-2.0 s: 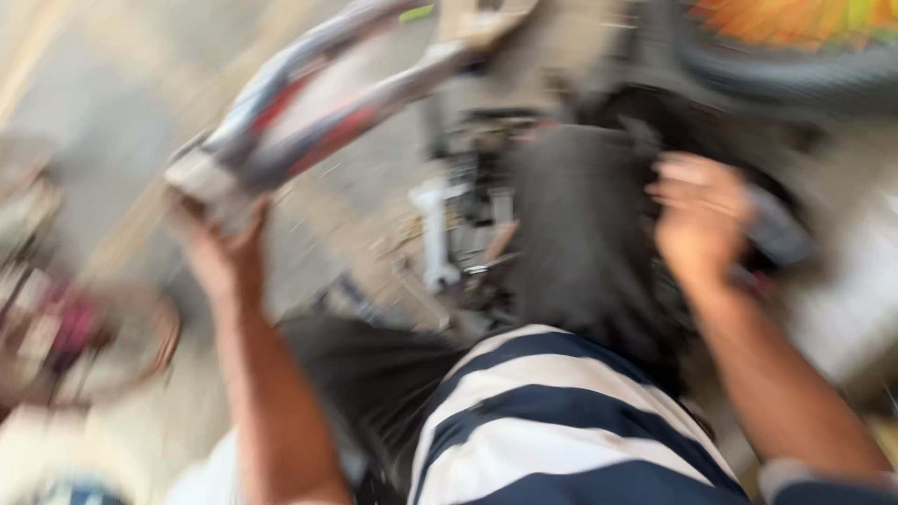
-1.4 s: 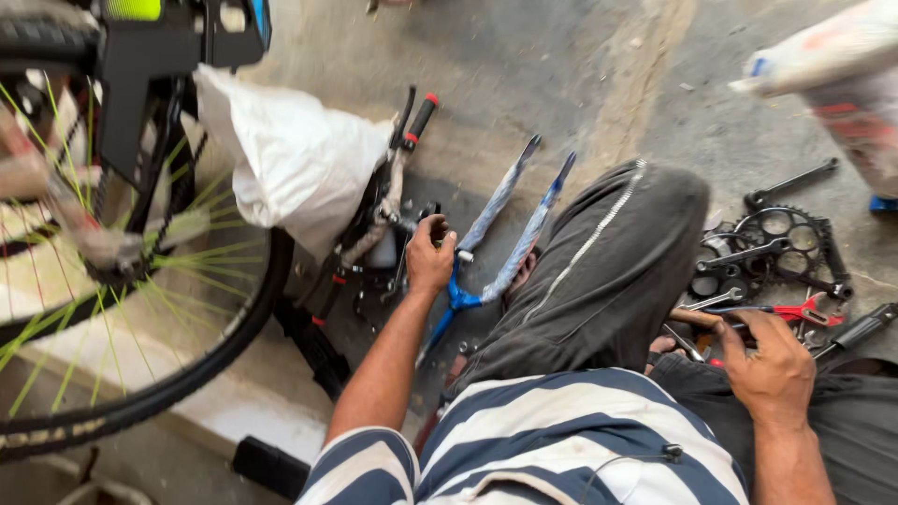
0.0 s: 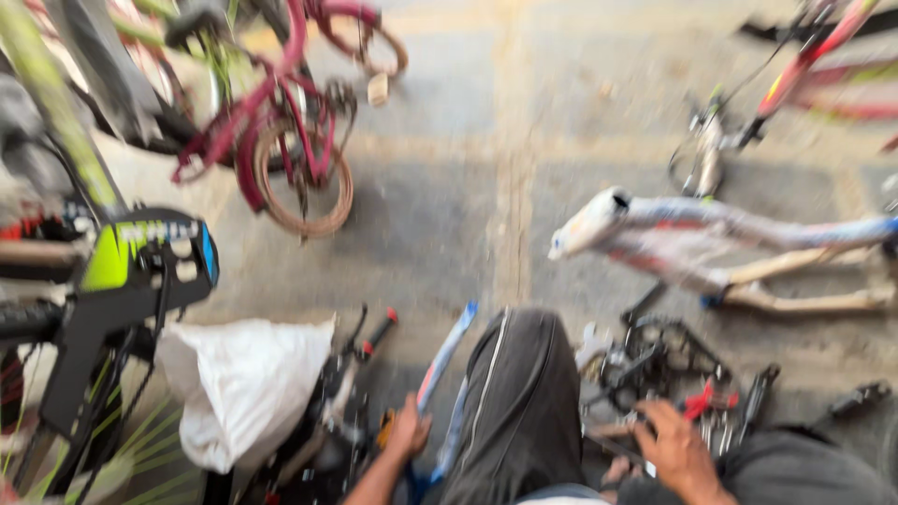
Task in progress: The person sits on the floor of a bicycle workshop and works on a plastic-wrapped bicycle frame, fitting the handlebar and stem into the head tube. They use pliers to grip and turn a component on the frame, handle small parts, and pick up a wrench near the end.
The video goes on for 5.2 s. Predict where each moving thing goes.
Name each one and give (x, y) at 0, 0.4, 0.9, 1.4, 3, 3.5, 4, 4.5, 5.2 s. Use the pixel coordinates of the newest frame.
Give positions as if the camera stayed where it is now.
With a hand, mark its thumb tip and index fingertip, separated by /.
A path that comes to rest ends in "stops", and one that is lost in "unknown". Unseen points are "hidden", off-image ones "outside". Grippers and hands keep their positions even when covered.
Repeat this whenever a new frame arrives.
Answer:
blue bicycle fork with wrapped legs: (421, 470) (367, 352) (413, 276) (457, 269) hidden (451, 284) (485, 274) (552, 346) (589, 361)
silver ball bearing ring: hidden hidden hidden hidden outside outside outside (861, 448) (777, 325)
left hand: (436, 407)/(415, 382) (351, 375)/(345, 348) (472, 334)/(506, 313) (471, 269)/(475, 270) unknown
right hand: (632, 421)/(636, 402) (604, 399)/(615, 371) (520, 402)/(544, 351) (510, 382)/(531, 355) outside outside outside outside/(852, 440) (794, 349)/(813, 343)

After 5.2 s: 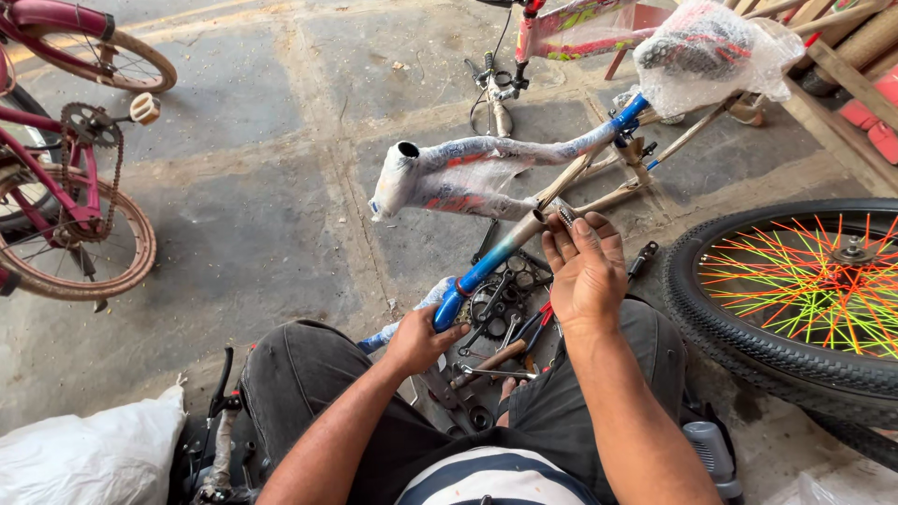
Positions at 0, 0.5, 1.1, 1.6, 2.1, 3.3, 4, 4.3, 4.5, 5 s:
blue bicycle fork with wrapped legs: (452, 300) (458, 301) (459, 302) (464, 293) (463, 295) (305, 261) (307, 263) (302, 272) (305, 271) (317, 265)
silver ball bearing ring: (564, 212) (558, 221) (548, 222) (484, 276) (472, 282) (293, 248) (297, 254) (295, 260) (297, 259) (311, 254)
black headset cup: hidden hidden hidden hidden hidden hidden hidden (447, 359) (448, 359) (438, 317)
large flat silver wrench: (450, 312) (450, 312) (450, 312) (450, 312) (450, 312) (450, 312) (450, 312) (466, 301) (472, 300) (451, 326)
left hand: (468, 329)/(440, 334) (473, 332)/(449, 334) (475, 331)/(452, 332) (481, 326)/(457, 326) (481, 326)/(457, 325) (327, 288)/(324, 301) (336, 283)/(331, 297) (337, 288)/(333, 305) (339, 287)/(334, 305) (350, 278)/(346, 297)
right hand: (582, 227)/(592, 218) (570, 228)/(585, 219) (554, 233)/(575, 219) (495, 275)/(512, 254) (483, 286)/(481, 272) (674, 388)/(683, 376) (450, 369)/(433, 348) (451, 347)/(446, 342) (451, 363)/(444, 346) (441, 315)/(432, 310)

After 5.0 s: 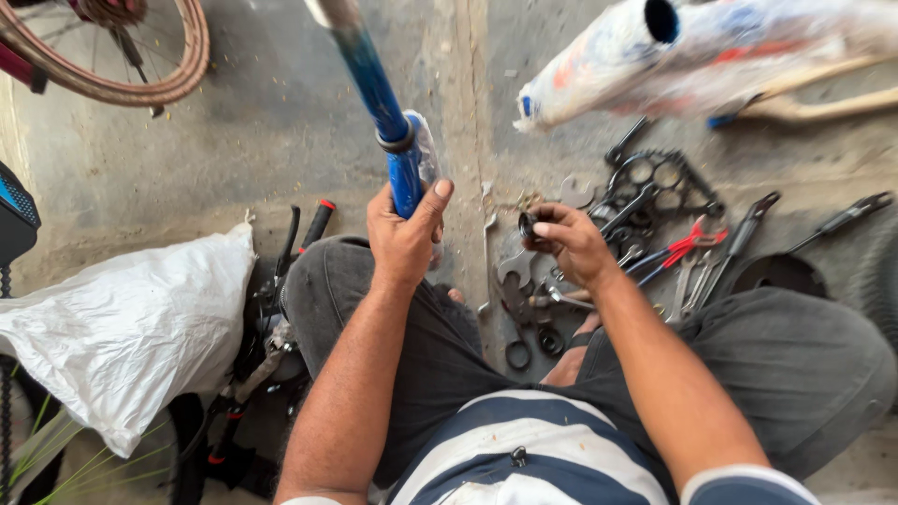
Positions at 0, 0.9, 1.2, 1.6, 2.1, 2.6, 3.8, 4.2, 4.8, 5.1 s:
blue bicycle fork with wrapped legs: (403, 154) (428, 159) (475, 173) (519, 206) (536, 207) (552, 205) (491, 179) (399, 170) (338, 160) (350, 154)
silver ball bearing ring: (397, 140) (427, 140) (483, 158) (538, 198) (556, 200) (574, 202) hidden hidden hidden hidden
black headset cup: (533, 226) (578, 243) (616, 235) (728, 191) (610, 208) (583, 206) (514, 162) (437, 156) (318, 146) (330, 139)
left hand: (443, 185)/(432, 204) (465, 190)/(450, 205) (496, 225)/(472, 226) (525, 248)/(500, 238) (542, 251)/(524, 234) (553, 253)/(531, 237) (511, 223)/(488, 212) (439, 186)/(425, 202) (369, 188)/(367, 202) (380, 186)/(372, 205)
right hand: (538, 229)/(528, 215) (582, 262)/(588, 229) (626, 252)/(622, 215) (735, 216)/(768, 164) (653, 242)/(723, 169) (598, 233)/(647, 159) (738, 182)/(747, 164) (548, 297)/(550, 292) (507, 262)/(506, 257) (520, 266)/(519, 262)

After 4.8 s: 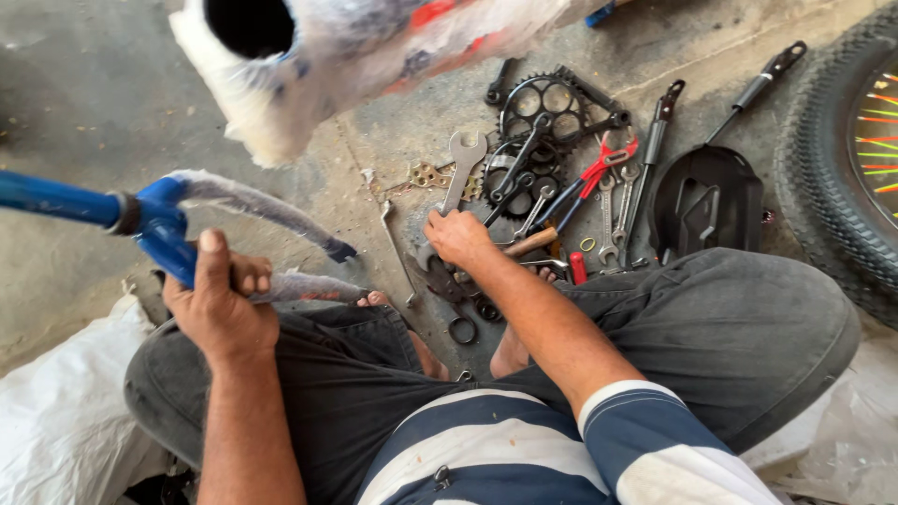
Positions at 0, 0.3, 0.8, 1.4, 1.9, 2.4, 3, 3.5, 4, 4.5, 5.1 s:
plastic-wrapped blue and beige bicycle frame: (421, 35) (421, 35) (421, 35) (421, 35) (421, 35) (421, 35) outside outside outside outside outside
blue bicycle fork with wrapped legs: (157, 222) (167, 210) (191, 198) (257, 186) (378, 199) (369, 189) (313, 148) (360, 127) (399, 113) (418, 96) (432, 86)
black headset cup: (126, 213) (136, 202) (159, 187) (242, 168) (395, 176) (388, 163) (320, 115) (379, 97) (419, 81) (442, 64) (467, 61)
black headset cup: hidden hidden (549, 225) (536, 165) (538, 119) (573, 89) hidden hidden hidden hidden hidden
large flat silver wrench: (457, 182) (469, 191) (459, 205) stops
left hand: (211, 239)/(220, 251) (221, 232)/(226, 253) (244, 217)/(246, 240) (315, 204)/(313, 221) (415, 235)/(393, 227) (411, 223)/(388, 220) (365, 169)/(352, 176) (403, 156)/(383, 159) (442, 142)/(417, 143) (468, 123)/(440, 136) (490, 115)/(457, 118)
right hand: (436, 235)/(434, 229) (451, 234)/(451, 230) (539, 233)/(549, 221) (523, 173)/(522, 162) (559, 118)/(542, 86) (559, 12)/(522, 9) outside outside (512, 31)/outside outside (591, 61)/outside

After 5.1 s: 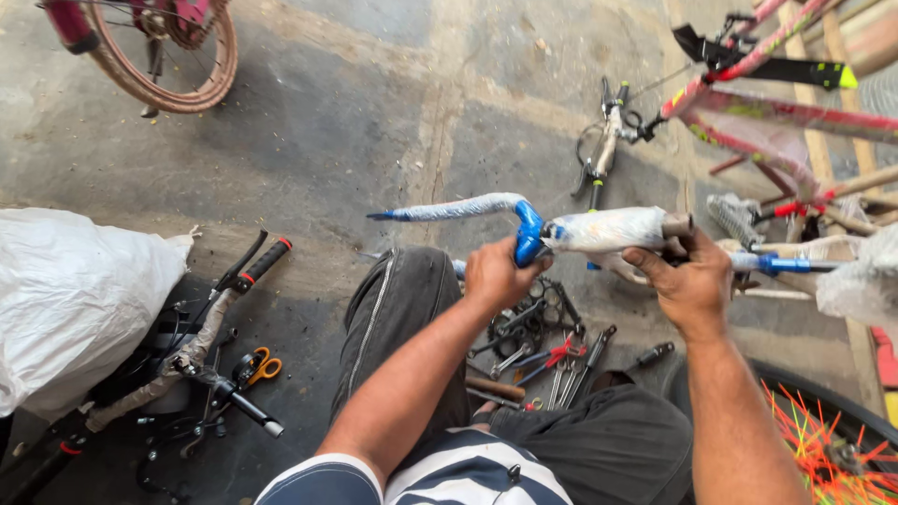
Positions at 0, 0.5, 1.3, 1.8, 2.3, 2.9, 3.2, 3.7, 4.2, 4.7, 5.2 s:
plastic-wrapped blue and beige bicycle frame: (688, 264) (690, 260) (686, 260) (680, 240) (624, 246) (668, 243) (712, 246) (707, 255) (710, 254) (698, 250) (700, 253)
blue bicycle fork with wrapped legs: (530, 231) (538, 235) (545, 239) (536, 229) (487, 234) (466, 226) (483, 209) stops
black headset cup: hidden hidden hidden hidden hidden (600, 167) (619, 167) (614, 189) (587, 193) (565, 194) (567, 203)
left hand: (546, 263)/(523, 257) (560, 261)/(533, 258) (568, 271)/(543, 264) (565, 261)/(539, 255) (512, 263)/(489, 249) (485, 249)/(444, 214) (566, 212)/(541, 177) (573, 204)/(546, 201) (558, 208)/(549, 185) (565, 214)/(546, 188) (565, 220)/(552, 195)
right hand: (629, 251)/(648, 224) (642, 264)/(665, 238) (699, 186)/(701, 180) (704, 195)/(715, 193) (592, 197)/(601, 195) (548, 171)/(582, 165) (582, 157)/(589, 161) (608, 188)/(595, 169) (563, 215)/(565, 173) (564, 217)/(555, 179) (563, 219)/(562, 183)

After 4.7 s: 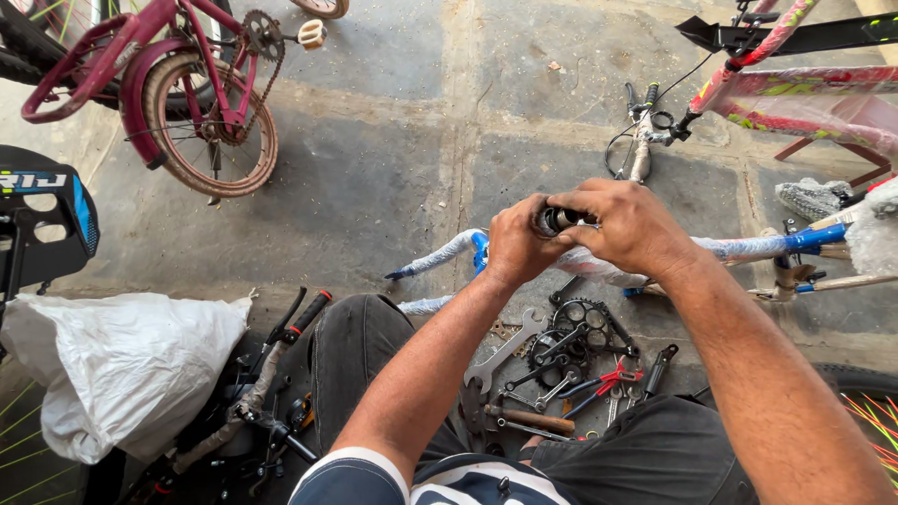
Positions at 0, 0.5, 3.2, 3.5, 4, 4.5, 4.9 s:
plastic-wrapped blue and beige bicycle frame: (709, 260) (710, 264) (674, 257) (674, 249) (696, 244) stops
silver ball bearing ring: hidden hidden hidden (665, 298) (573, 212) (563, 215) (557, 218)
left hand: (576, 235)/(552, 212) (575, 241)/(557, 218) (542, 219)/(533, 197) (567, 227)/(552, 200) (571, 237)/(561, 201) stops
right hand: (566, 239)/(551, 204) (565, 242)/(558, 206) outside (655, 319)/(680, 283) (574, 220)/(578, 196) (565, 224)/(564, 199) (571, 231)/(573, 186)

